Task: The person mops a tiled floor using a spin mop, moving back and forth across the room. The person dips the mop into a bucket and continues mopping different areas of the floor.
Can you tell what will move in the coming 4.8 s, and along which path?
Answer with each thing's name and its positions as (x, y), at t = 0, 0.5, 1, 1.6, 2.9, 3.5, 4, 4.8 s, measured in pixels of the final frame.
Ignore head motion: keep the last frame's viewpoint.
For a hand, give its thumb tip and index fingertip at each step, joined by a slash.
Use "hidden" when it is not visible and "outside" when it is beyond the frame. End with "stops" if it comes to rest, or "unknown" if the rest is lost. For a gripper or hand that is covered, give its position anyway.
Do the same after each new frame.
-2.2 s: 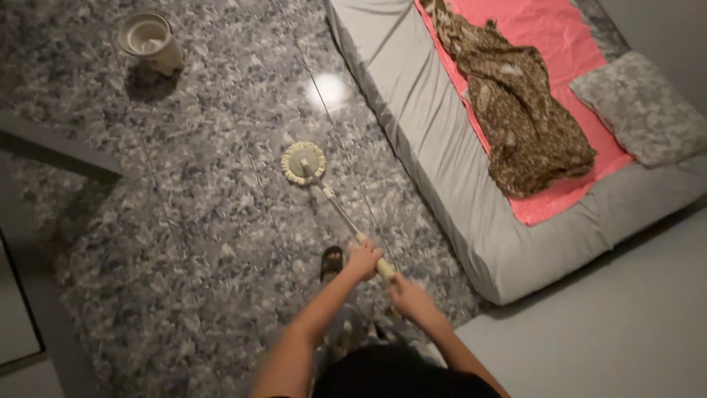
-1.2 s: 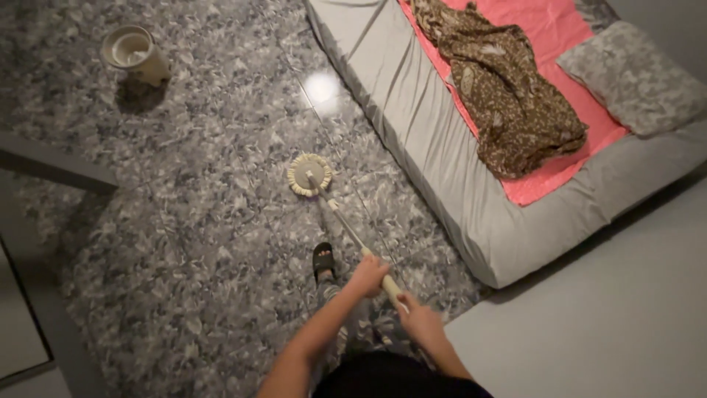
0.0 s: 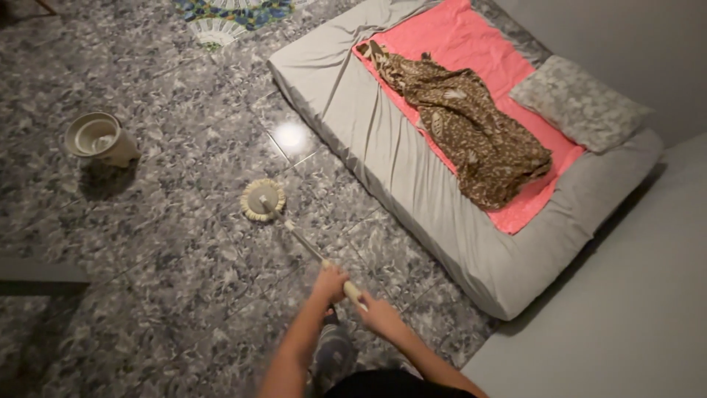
spin mop with round cream head: (306, 243) (369, 284) (396, 295) (337, 256) (297, 228) (320, 224) (284, 203) (265, 201)
left hand: (351, 289)/(350, 278) (423, 334)/(423, 310) (452, 340)/(444, 323) (385, 293)/(379, 277) (356, 262)/(346, 244) (375, 249)/(367, 236) (340, 230)/(333, 216) (319, 236)/(314, 219)
right hand: (355, 306)/(359, 298) (449, 359)/(445, 347) (486, 376)/(479, 351) (401, 312)/(400, 305) (363, 271)/(363, 263) (394, 253)/(392, 246) (350, 227)/(352, 225) (328, 234)/(328, 226)

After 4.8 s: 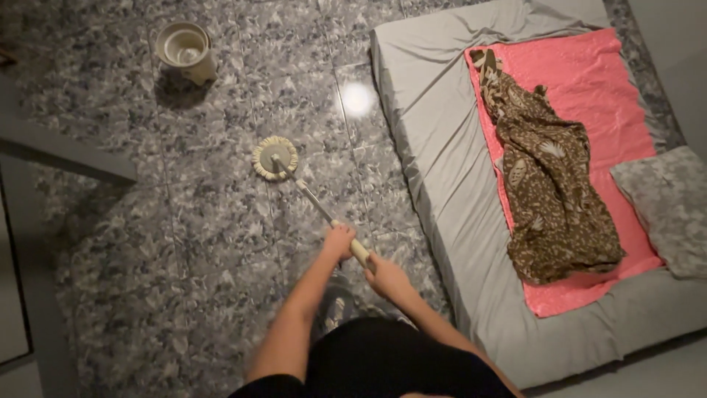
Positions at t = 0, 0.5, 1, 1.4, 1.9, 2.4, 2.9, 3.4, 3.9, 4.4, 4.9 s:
spin mop with round cream head: (316, 202) (341, 231) (306, 196) (287, 171) (319, 203) (360, 243) (323, 205) (268, 151) (257, 164) (272, 209) (259, 202)
left hand: (353, 254)/(354, 233) (378, 280)/(379, 264) (341, 239)/(344, 224) (326, 222)/(329, 205) (364, 257)/(366, 241) (400, 301)/(404, 282) (361, 259)/(362, 240) (296, 207)/(305, 189) (280, 221)/(290, 204) (297, 272)/(308, 254) (279, 266)/(292, 248)
right hand: (364, 271)/(367, 259) (402, 301)/(399, 286) (353, 253)/(357, 244) (333, 230)/(336, 217) (375, 274)/(375, 257) (420, 322)/(413, 305) (365, 268)/(364, 258) (287, 208)/(290, 205) (274, 223)/(279, 216) (291, 287)/(297, 273) (271, 276)/(276, 267)

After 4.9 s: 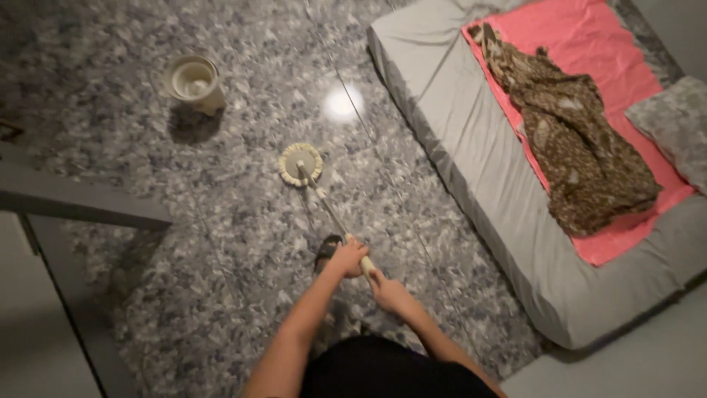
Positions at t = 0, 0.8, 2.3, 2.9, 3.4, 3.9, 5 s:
spin mop with round cream head: (333, 213) (298, 161) (316, 173) (295, 129) (355, 192) (370, 202) (320, 107)
left hand: (364, 272)/(369, 252) (334, 217)/(340, 198) (346, 213)/(349, 203) (328, 176)/(331, 165) (398, 251)/(403, 236) (409, 264)/(414, 248) (350, 153)/(356, 154)
right hand: (370, 281)/(368, 272) (335, 216)/(339, 214) (350, 240)/(353, 228) (332, 189)/(335, 179) (412, 273)/(412, 261) (425, 279)/(419, 268) (357, 157)/(354, 155)

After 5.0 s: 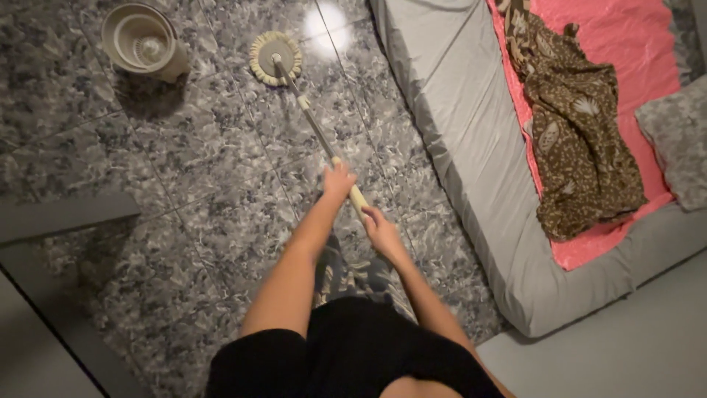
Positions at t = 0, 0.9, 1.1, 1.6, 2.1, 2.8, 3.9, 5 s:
spin mop with round cream head: (319, 132) (412, 232) (399, 205) (343, 118) (384, 177) (425, 227) (393, 150) (427, 171)
left hand: (352, 178)/(357, 176) (445, 298)/(446, 285) (430, 274)/(436, 254) (368, 165)/(373, 158) (417, 224)/(419, 220) (454, 294)/(459, 277) (418, 195)/(422, 191) (451, 229)/(457, 210)
right hand: (366, 218)/(362, 208) (481, 340)/(472, 327) (464, 305)/(455, 296) (383, 196)/(380, 187) (440, 269)/(434, 259) (486, 332)/(481, 319) (437, 241)/(438, 225) (485, 257)/(482, 241)

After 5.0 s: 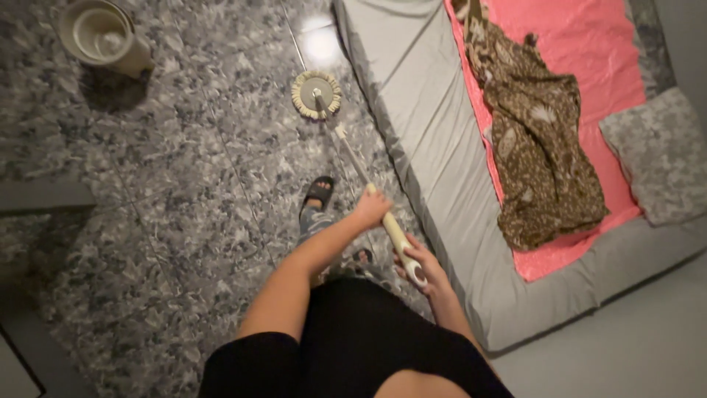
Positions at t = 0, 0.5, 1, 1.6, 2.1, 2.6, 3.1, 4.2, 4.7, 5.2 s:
spin mop with round cream head: (356, 161) (310, 80) (363, 128) (377, 121) (235, 151) (224, 133) (358, 88) (197, 142) (199, 115) (343, 37)
left hand: (384, 223)/(391, 204) (338, 131)/(344, 121) (427, 173)/(427, 160) (451, 116)/(447, 108) (297, 147)/(289, 134) (287, 126)/(280, 113) (433, 68)/(428, 54) (260, 144)/(251, 131) (266, 115)/(263, 107) (417, 28)/(412, 10)
right hand: (402, 248)/(407, 234) (345, 150)/(354, 140) (464, 200)/(457, 181) (526, 86)/(539, 71) (336, 104)/(340, 118) (316, 62)/(319, 79) outside (271, 97)/(278, 102) (276, 37)/(286, 61) outside

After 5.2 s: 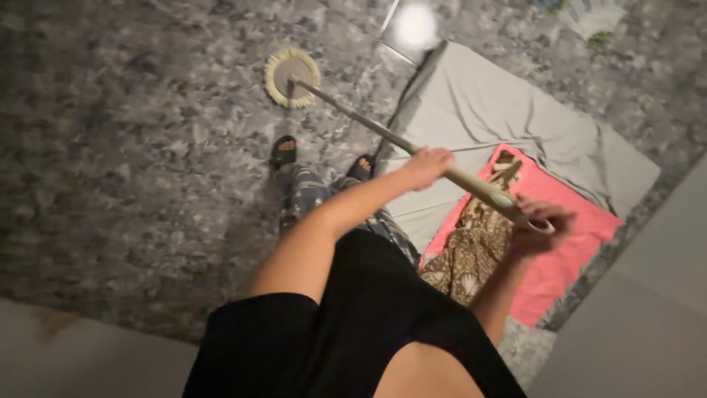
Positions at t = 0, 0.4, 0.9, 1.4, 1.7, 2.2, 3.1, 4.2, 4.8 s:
spin mop with round cream head: (384, 133) (407, 138) (283, 73) outside outside (376, 87) (306, 28) (353, 23) (439, 63)
left hand: (446, 174)/(456, 158) (459, 183)/(475, 164) (339, 117)/(343, 96) (223, 59)/(222, 33) (258, 42)/(263, 29) (438, 135)/(456, 116) (368, 72)/(373, 61) (414, 82)/(426, 62) (507, 121)/(514, 115)
right hand: (579, 222)/(538, 219) (587, 231)/(554, 227) (399, 118)/(393, 136) (228, 33)/(237, 58) (291, 17)/(295, 44) (559, 130)/(535, 149) (443, 59)/(438, 72) (541, 57)/(502, 70) (672, 132)/(636, 136)

